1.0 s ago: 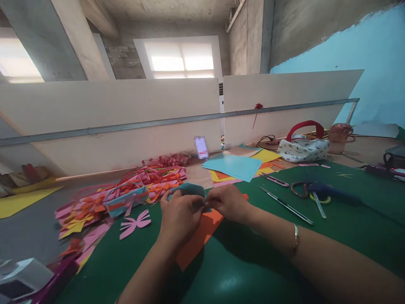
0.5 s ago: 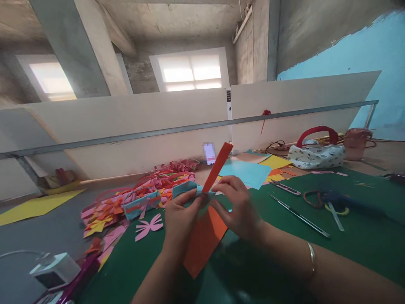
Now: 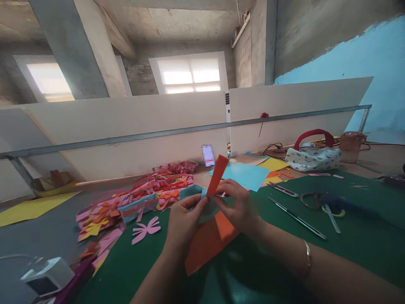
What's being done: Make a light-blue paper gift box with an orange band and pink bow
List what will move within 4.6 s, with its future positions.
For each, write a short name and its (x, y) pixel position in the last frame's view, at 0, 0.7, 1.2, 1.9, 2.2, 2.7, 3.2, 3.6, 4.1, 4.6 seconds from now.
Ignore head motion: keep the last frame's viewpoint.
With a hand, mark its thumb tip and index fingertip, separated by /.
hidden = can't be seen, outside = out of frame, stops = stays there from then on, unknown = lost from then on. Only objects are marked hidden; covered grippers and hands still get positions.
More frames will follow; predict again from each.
light-blue paper box: (196, 196) (195, 194) (196, 193) (199, 194) (200, 193) (207, 190) (206, 185) (214, 191) (212, 194) (223, 242)
orange paper strip: (216, 177) (209, 242) hidden hidden hidden hidden (183, 190) (194, 196) (199, 196) (210, 231)
right hand: (215, 197)/(210, 197) (217, 197)/(209, 201) (212, 200)/(213, 196) (217, 193)/(211, 188) (217, 199)/(212, 202) (217, 197)/(212, 196) (210, 202)/(209, 199) (209, 205)/(213, 206) (211, 216)/(208, 211) (333, 193)/(318, 185)

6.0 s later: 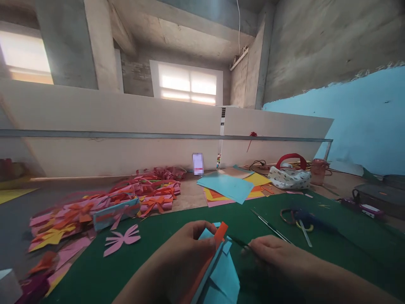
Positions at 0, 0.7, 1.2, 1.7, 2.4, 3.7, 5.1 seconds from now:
light-blue paper box: (218, 272) (219, 277) (221, 277) (221, 276) (219, 269) (223, 222) (216, 221)
orange paper strip: (208, 262) (207, 266) (209, 266) (208, 267) (206, 266) (231, 242) (236, 238)
pink utility knife: (246, 246) (232, 251) (235, 252) (234, 250) (253, 204) (264, 205) (264, 205)
dark blue glue gun: (309, 220) (309, 220) (309, 220) (309, 220) (309, 220) (305, 211) (280, 244)
left hand: (224, 241)/(220, 236) (232, 245)/(226, 241) (231, 249)/(226, 241) (228, 249)/(225, 242) (222, 236)/(219, 228) (224, 233)/(232, 225) (225, 239)/(236, 231)
right hand: (247, 242)/(253, 268) (231, 245)/(237, 272) (233, 249)/(242, 274) (232, 250)/(243, 272) (250, 210)/(250, 203) (303, 223)/(297, 223) (288, 271)/(275, 261)

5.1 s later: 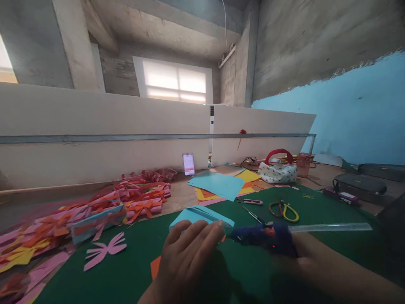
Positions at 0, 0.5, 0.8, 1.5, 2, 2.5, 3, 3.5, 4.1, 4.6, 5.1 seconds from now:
light-blue paper box: (202, 222) (197, 222) (196, 220) (198, 220) (201, 222) (210, 227) (213, 227) (213, 225) (209, 219) stops
orange paper strip: (222, 237) (204, 233) (194, 231) (199, 230) (201, 231) hidden hidden hidden hidden hidden hidden
dark blue glue gun: (266, 237) (287, 222) (296, 216) stops
left hand: (212, 239)/(222, 230) (200, 221)/(188, 199) (200, 219)/(186, 210) (196, 221)/(193, 223) (195, 224)/(193, 228) (211, 229)/(202, 237) (206, 226)/(204, 236) (205, 226)/(205, 231) (204, 227)/(204, 231) (202, 228)/(204, 231) (206, 230)/(204, 236)
right hand: (273, 263)/(262, 254) (274, 219)/(265, 212) (220, 219)/(218, 211) (213, 224)/(199, 216) (211, 224)/(204, 225) (212, 222)/(210, 226) (212, 231)/(213, 232) (210, 223)/(209, 226) (221, 227)/(217, 232) (209, 232)/(206, 234) (213, 223)/(215, 227)

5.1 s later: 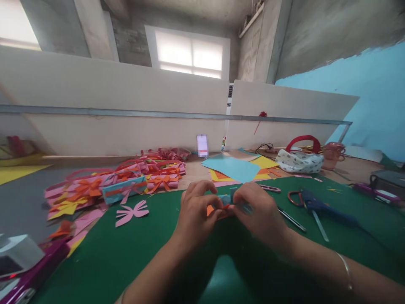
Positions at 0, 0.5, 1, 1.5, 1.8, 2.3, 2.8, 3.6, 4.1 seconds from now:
light-blue paper box: (225, 200) (226, 198) (226, 196) (225, 201) (223, 201) (222, 189) (216, 175) (220, 184) (215, 187)
orange paper strip: hidden hidden hidden hidden hidden hidden (211, 190) (215, 195) (216, 198)
left hand: (223, 208)/(222, 213) (222, 206)/(222, 211) (222, 206)/(222, 210) (225, 216)/(223, 218) (224, 213)/(223, 216) (217, 199)/(219, 204) (204, 185)/(205, 185) (215, 194)/(215, 196) (213, 194)/(214, 187)
right hand: (232, 202)/(234, 206) (232, 212)/(227, 209) (228, 206)/(228, 208) (226, 206)/(233, 214) (227, 206)/(233, 214) (220, 196)/(226, 203) (228, 183)/(221, 179) (223, 194)/(215, 192) (218, 197)/(214, 198)

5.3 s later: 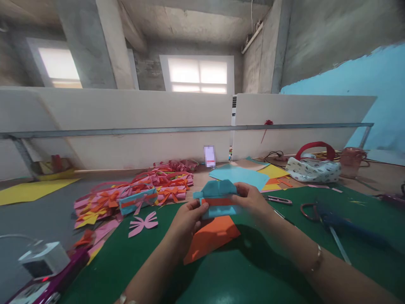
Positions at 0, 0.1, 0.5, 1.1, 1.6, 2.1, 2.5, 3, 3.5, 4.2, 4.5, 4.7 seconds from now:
light-blue paper box: (217, 200) (217, 201) (217, 209) (211, 204) (214, 204) (216, 209) (216, 209) (214, 203) (219, 208) stops
orange paper strip: (218, 202) (218, 203) (220, 209) (209, 201) (211, 203) (216, 208) (216, 208) (212, 202) (217, 207) stops
left hand: (212, 204)/(213, 201) (211, 202)/(212, 203) (209, 203)/(209, 201) (222, 214)/(221, 206) (212, 203)/(214, 201) (215, 207)/(217, 201) (215, 205)/(216, 202) (212, 199)/(211, 202) (215, 204)/(216, 206) (215, 202)/(219, 208) stops
right hand: (227, 196)/(225, 192) (227, 197)/(223, 191) (227, 202)/(221, 195) (221, 206)/(222, 206) (236, 183)/(228, 179) (227, 199)/(230, 202) (228, 204)/(228, 206) (231, 225)/(220, 215) (233, 230)/(226, 230) (222, 206)/(227, 203) (225, 207)/(227, 202) (225, 206)/(228, 197)

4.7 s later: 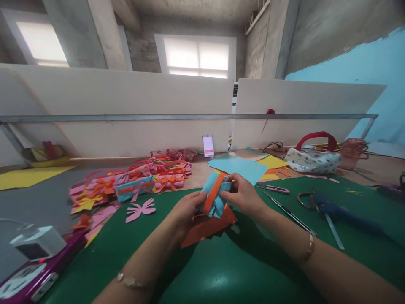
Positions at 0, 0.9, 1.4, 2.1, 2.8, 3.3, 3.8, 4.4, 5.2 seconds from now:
light-blue paper box: (215, 195) (221, 194) (220, 196) (207, 187) (219, 199) (213, 199) (208, 196) (218, 199) (197, 179)
orange paper strip: (213, 193) (221, 193) (221, 195) (207, 185) (218, 197) (212, 198) (205, 196) (216, 201) (200, 187)
left hand: (212, 192)/(217, 196) (222, 197)/(224, 195) (224, 201)/(227, 199) (223, 198)/(220, 189) (233, 216)/(233, 206) (220, 196)/(218, 190) (212, 190)/(217, 188) (198, 182)/(202, 185) (191, 176)/(192, 182)
right hand: (222, 194)/(225, 185) (227, 183)/(229, 174) (226, 186)/(223, 176) (219, 194)/(208, 184) (219, 185)/(217, 184) (222, 179)/(221, 183) (227, 176)/(223, 186) (227, 171)/(222, 171) (195, 170)/(196, 165)

